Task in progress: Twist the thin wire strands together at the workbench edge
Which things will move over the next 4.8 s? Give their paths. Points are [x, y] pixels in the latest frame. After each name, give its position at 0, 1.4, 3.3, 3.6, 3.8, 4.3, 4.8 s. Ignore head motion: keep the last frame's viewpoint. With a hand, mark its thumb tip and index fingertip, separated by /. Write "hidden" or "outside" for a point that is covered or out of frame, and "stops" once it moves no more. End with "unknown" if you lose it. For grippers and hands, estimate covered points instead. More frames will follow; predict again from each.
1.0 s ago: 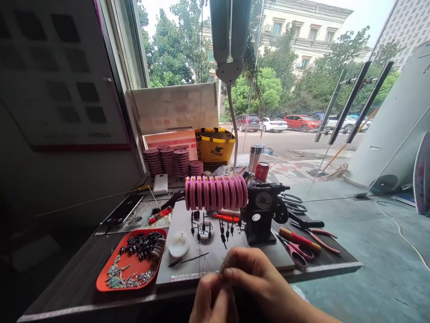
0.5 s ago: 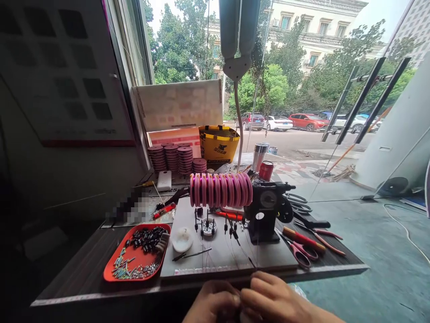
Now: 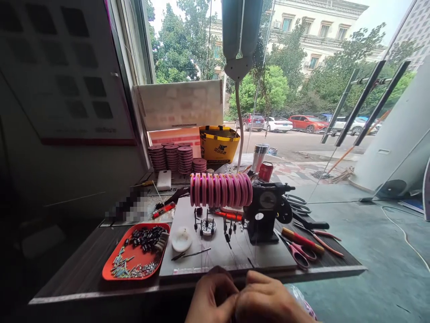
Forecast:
thin wire strands: [239, 293] [229, 276] [226, 278] [227, 277] [241, 302] stops
right hand: [245, 314]/outside [232, 278]/[243, 284] [233, 276]/[240, 283] [233, 287]/[239, 291] [250, 322]/[245, 321] outside outside

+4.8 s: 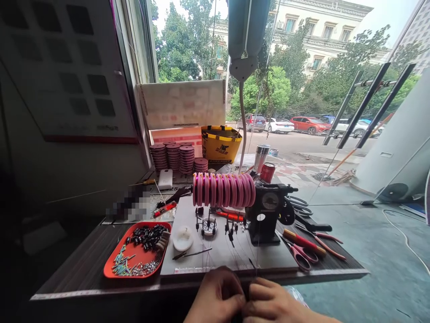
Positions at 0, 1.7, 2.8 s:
thin wire strands: [245, 300] [244, 294] [240, 277]
left hand: [244, 303]/[241, 302] [238, 303]/[239, 305] [237, 289]/[246, 301]
right hand: outside [255, 308]/[250, 311] [243, 286]/[246, 286]

